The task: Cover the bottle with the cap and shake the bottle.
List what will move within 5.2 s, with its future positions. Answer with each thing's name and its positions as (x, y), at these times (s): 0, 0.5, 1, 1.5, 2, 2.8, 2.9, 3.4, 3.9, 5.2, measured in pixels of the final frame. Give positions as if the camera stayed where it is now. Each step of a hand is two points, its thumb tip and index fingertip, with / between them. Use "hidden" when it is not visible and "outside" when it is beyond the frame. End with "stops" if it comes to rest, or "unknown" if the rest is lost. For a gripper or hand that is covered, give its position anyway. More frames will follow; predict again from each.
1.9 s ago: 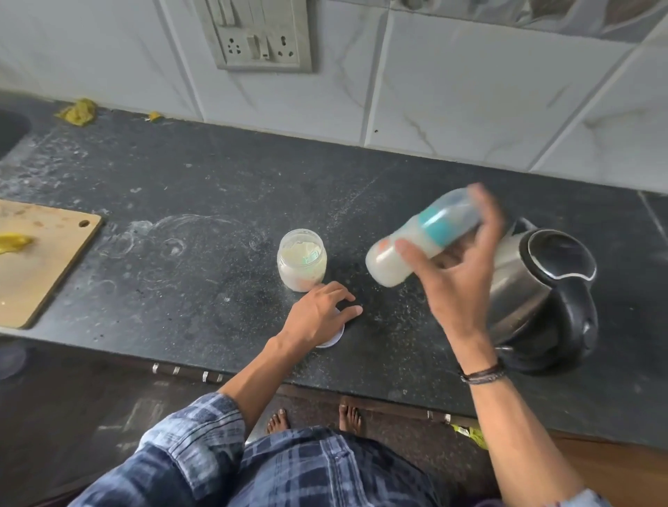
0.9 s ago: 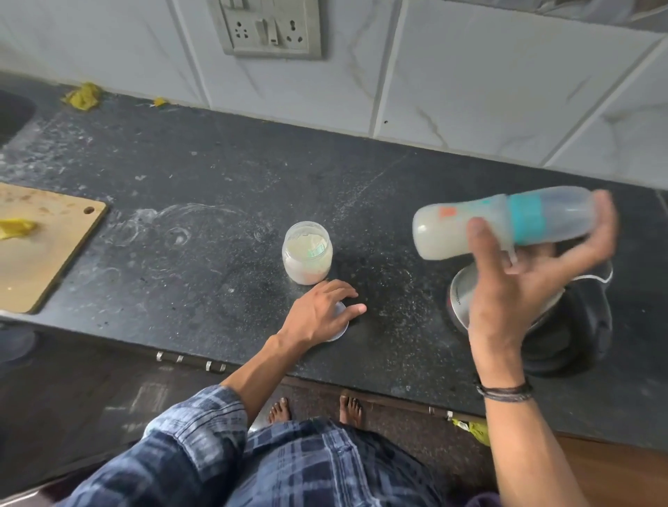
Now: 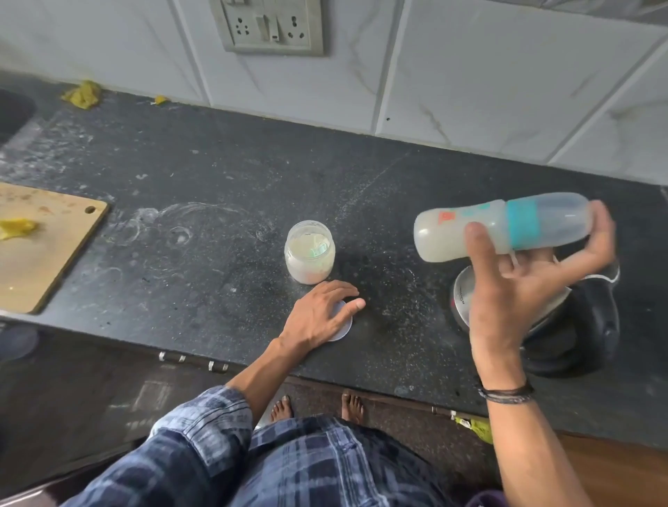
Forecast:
baby bottle with teal collar and clear cap: (499, 227) (469, 238) (438, 241) (406, 277) (398, 282) (466, 233) (525, 224) (505, 221) (464, 229) (552, 233)
right hand: (461, 230)/(562, 203) (446, 239)/(541, 203) (425, 241)/(497, 200) (390, 281)/(427, 233) (371, 294)/(419, 244) (443, 229)/(535, 191) (501, 207)/(585, 203) (469, 211)/(586, 189) (438, 225)/(560, 184) (511, 218)/(620, 210)

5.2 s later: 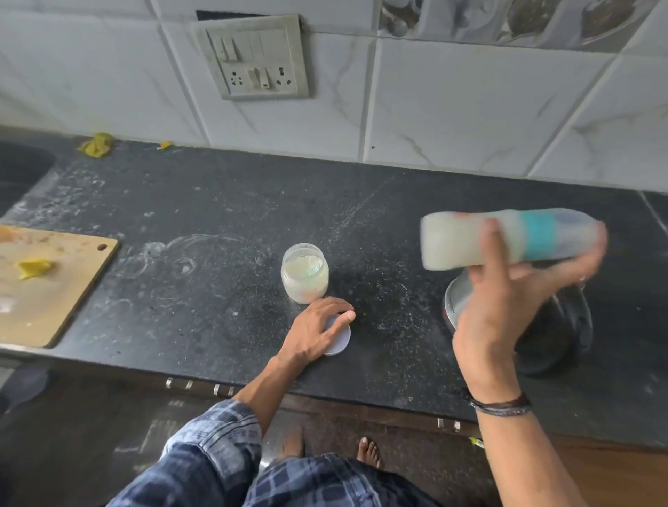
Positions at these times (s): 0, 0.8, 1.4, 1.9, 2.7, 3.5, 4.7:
baby bottle with teal collar and clear cap: (508, 237) (498, 239) (482, 242) (480, 245) (452, 253) (439, 248) (473, 241)
right hand: (469, 226)/(566, 214) (463, 227)/(558, 218) (448, 231)/(538, 212) (451, 234)/(533, 218) (426, 249)/(509, 212) (422, 242)/(502, 201) (453, 233)/(542, 204)

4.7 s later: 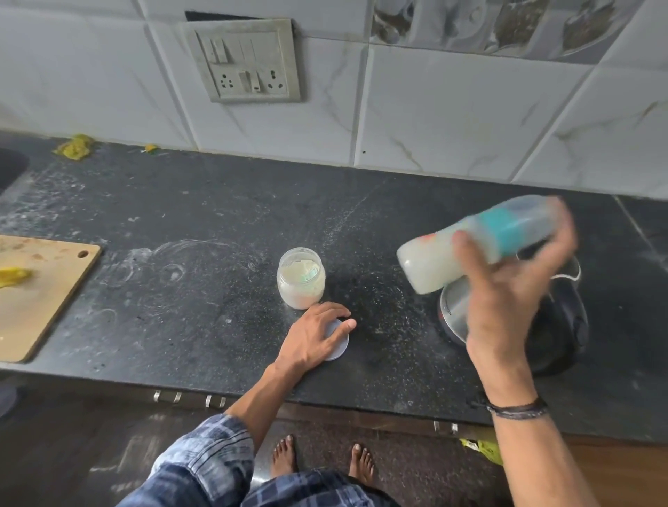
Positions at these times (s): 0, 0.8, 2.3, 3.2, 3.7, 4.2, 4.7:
baby bottle with teal collar and clear cap: (477, 243) (447, 246) (461, 241) (439, 254) (473, 247) (501, 244) (435, 266)
right hand: (458, 234)/(543, 205) (435, 238)/(514, 200) (447, 234)/(530, 197) (424, 246)/(500, 204) (458, 238)/(536, 218) (475, 235)/(560, 222) (418, 259)/(489, 218)

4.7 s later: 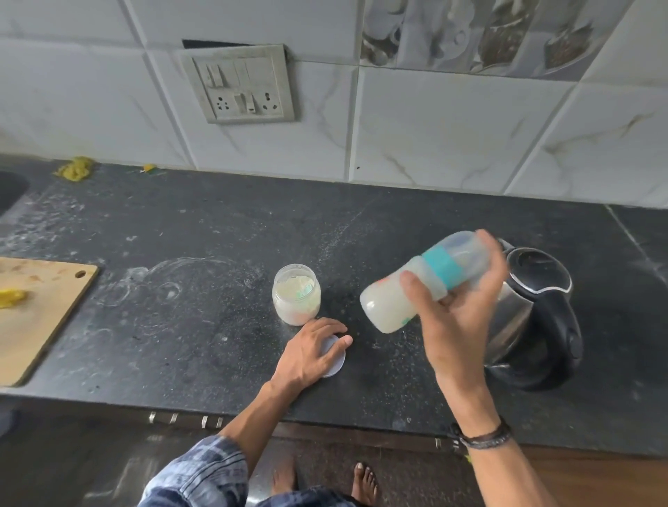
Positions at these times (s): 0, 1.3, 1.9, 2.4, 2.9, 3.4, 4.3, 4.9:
baby bottle with teal collar and clear cap: (426, 281) (493, 262) (467, 269) (419, 283) (425, 279) (479, 263) (467, 272) (463, 266)
right hand: (409, 275)/(476, 234) (462, 254)/(542, 240) (436, 264)/(516, 244) (403, 274)/(473, 234) (409, 275)/(479, 239) (449, 259)/(532, 238) (439, 267)/(521, 243) (441, 259)/(521, 238)

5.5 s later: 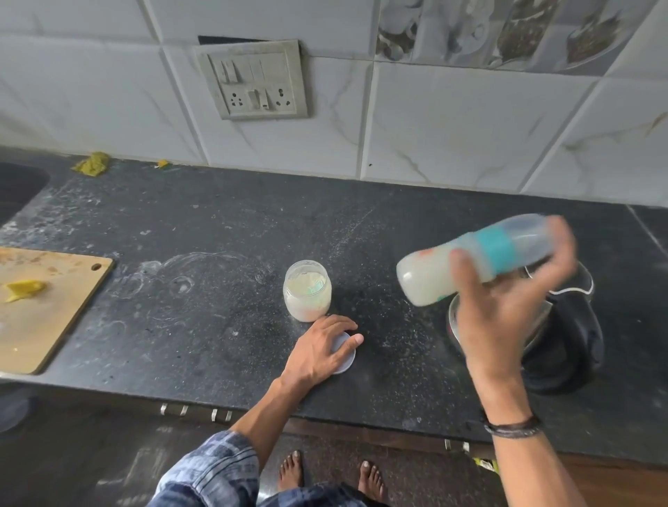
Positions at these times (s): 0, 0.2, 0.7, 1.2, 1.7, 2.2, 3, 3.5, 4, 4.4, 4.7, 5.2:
baby bottle with teal collar and clear cap: (475, 258) (420, 271) (499, 260) (416, 279) (481, 267) (427, 284) (477, 280) (438, 275) (475, 266) (427, 284) (431, 275) (471, 275)
right hand: (455, 250)/(538, 222) (408, 262)/(472, 216) (471, 253)/(557, 235) (404, 271)/(469, 224) (455, 263)/(544, 236) (413, 275)/(479, 231) (452, 270)/(534, 250) (418, 264)/(484, 223) (446, 259)/(536, 228) (411, 275)/(478, 230) (416, 268)/(482, 225) (450, 268)/(527, 235)

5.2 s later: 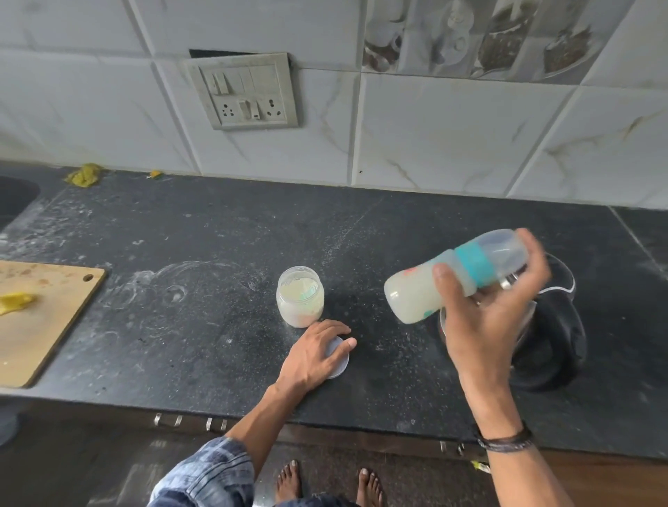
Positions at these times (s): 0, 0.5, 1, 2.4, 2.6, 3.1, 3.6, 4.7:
baby bottle with teal collar and clear cap: (456, 276) (402, 295) (445, 276) (401, 291) (429, 283) (403, 293) (422, 275) (423, 284)
right hand: (436, 270)/(508, 236) (388, 288)/(442, 241) (425, 273)/(499, 245) (388, 282)/(445, 239) (409, 281)/(483, 248) (387, 283)/(446, 245) (410, 267)/(472, 234) (409, 275)/(470, 237)

